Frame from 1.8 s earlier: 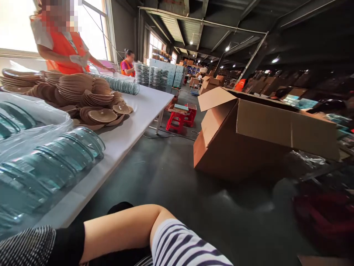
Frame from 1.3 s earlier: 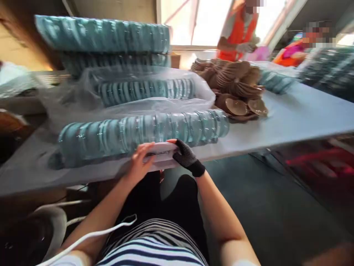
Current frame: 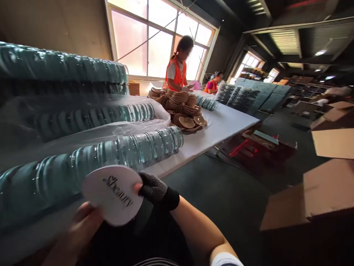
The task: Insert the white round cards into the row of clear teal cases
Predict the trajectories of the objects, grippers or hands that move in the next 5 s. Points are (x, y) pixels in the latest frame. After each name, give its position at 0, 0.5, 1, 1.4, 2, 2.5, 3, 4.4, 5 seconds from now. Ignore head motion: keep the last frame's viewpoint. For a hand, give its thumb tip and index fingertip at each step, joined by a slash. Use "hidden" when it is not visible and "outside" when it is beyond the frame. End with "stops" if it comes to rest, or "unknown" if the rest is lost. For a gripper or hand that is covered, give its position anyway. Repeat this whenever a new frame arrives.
stack of white round cards: (113, 194) (121, 183) (125, 208) (135, 199) (131, 173) (155, 127) (176, 116) (167, 116) (161, 116)
white round card: hidden hidden hidden hidden hidden (206, 141) (186, 140) hidden hidden
white round card: hidden hidden hidden hidden hidden hidden hidden (204, 114) (172, 140)
right hand: (130, 188)/(127, 183) (136, 193)/(134, 187) (145, 200)/(138, 194) (152, 194)/(144, 191) (149, 178)/(152, 166) (208, 150)/(208, 152) (191, 140)/(193, 142) (205, 127)/(204, 130) (177, 140)/(179, 140)

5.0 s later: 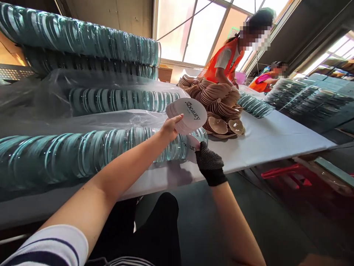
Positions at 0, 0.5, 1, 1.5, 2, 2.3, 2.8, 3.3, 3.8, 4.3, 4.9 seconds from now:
stack of white round cards: (187, 115) (187, 117) (184, 116) (183, 122) (167, 114) (166, 115) (168, 113) (167, 113) (166, 114) (169, 122) (159, 112)
white round card: hidden hidden hidden hidden (189, 163) (180, 149) (178, 143) hidden hidden hidden hidden
left hand: (183, 116)/(184, 112) (184, 116)/(184, 113) (185, 116)/(184, 113) (180, 127)/(180, 124) (164, 112)/(163, 108) (164, 114)/(163, 110) (166, 115)/(165, 110) (164, 114)/(163, 110) (167, 115)/(167, 114) (168, 128)/(168, 125) (152, 111)/(153, 108)
right hand: (200, 149)/(203, 150) (190, 150)/(187, 151) (185, 138)/(187, 151) (197, 132)/(202, 121) (197, 168)/(200, 166) (185, 150)/(188, 148) (182, 145)/(182, 146) (176, 147)/(176, 151) (169, 150)/(169, 154) (179, 134)/(190, 120) (192, 164)/(196, 162)

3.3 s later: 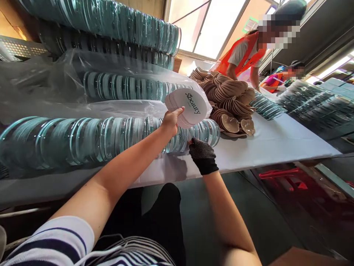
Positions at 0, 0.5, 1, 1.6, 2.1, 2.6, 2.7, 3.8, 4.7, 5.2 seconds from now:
stack of white round cards: (186, 106) (186, 107) (192, 115) (178, 104) (173, 96) (172, 102) (173, 103) hidden (156, 99) (160, 99)
white round card: hidden hidden hidden (199, 156) (180, 143) hidden hidden hidden hidden hidden
left hand: (184, 107)/(182, 103) (186, 108)/(187, 107) (192, 122)/(191, 118) (172, 103)/(173, 99) (169, 97)/(167, 92) (167, 102)/(166, 98) (167, 102)/(166, 98) unknown
right hand: (190, 141)/(189, 145) (184, 143)/(183, 148) (201, 128)/(213, 115) (212, 160)/(213, 158) (191, 144)/(192, 145) (176, 145)/(174, 145) (176, 145)/(172, 143) (192, 155)/(194, 150) (164, 138)/(163, 141) (182, 116)/(191, 105)

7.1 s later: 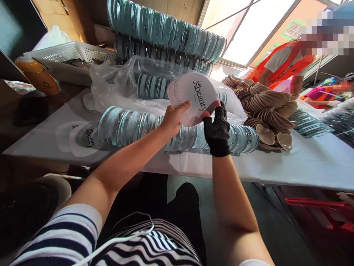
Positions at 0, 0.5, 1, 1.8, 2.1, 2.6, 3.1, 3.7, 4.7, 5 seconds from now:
stack of white round cards: (192, 98) (170, 95) (171, 98) (170, 98) (169, 98) (170, 101) (85, 86) (157, 96) (156, 100) (155, 101)
white round card: hidden (193, 157) (177, 143) hidden hidden hidden hidden hidden hidden hidden
white round card: hidden hidden hidden hidden hidden hidden (187, 142) (172, 146) (163, 138) (162, 135)
left hand: (190, 101)/(189, 100) (168, 94)/(167, 88) (171, 98)/(170, 90) unknown
right hand: (208, 115)/(217, 103) (209, 160)/(211, 144) (182, 139)/(183, 137) (173, 143)/(169, 143) (170, 137)/(165, 135) (189, 114)/(197, 99) (194, 146)/(201, 140) (180, 151)/(181, 142) (169, 141)/(171, 143) (165, 142)/(164, 143)

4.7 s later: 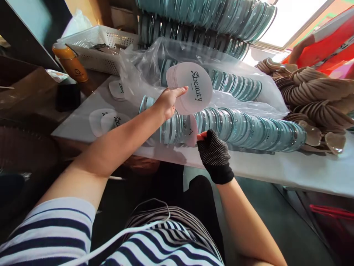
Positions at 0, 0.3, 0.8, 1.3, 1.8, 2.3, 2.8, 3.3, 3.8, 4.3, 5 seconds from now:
stack of white round cards: (189, 88) (189, 88) (192, 84) (165, 58) (147, 77) (179, 82) (172, 79) (180, 83) (137, 106) (110, 121) (110, 121)
white round card: hidden hidden hidden (246, 73) (196, 151) (177, 127) hidden hidden hidden hidden hidden
white round card: hidden hidden hidden hidden hidden hidden hidden hidden (230, 89) (164, 142) hidden
left hand: (186, 86)/(186, 79) (185, 86)/(187, 80) (193, 88)/(192, 86) (162, 65)/(161, 60) (146, 75)/(145, 73) (175, 81)/(178, 76) (168, 77)/(170, 73) (176, 83)/(175, 78) unknown
right hand: (198, 134)/(199, 136) (192, 134)/(189, 135) (212, 113)/(215, 106) (233, 113)/(243, 104) (207, 163)/(206, 152) (179, 140)/(181, 129) (178, 134)/(176, 135) (197, 105)/(211, 85) (225, 118)/(244, 105) (171, 150)/(172, 134) (159, 128)/(158, 130)

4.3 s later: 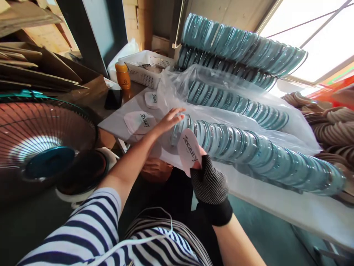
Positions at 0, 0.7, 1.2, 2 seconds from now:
left hand: (182, 115)/(185, 109) (176, 121)/(182, 117) (191, 130)/(191, 118) (268, 162)/(276, 139)
right hand: (196, 160)/(198, 145) (185, 138)/(182, 140) (224, 165)/(218, 157) (271, 162)/(278, 154)

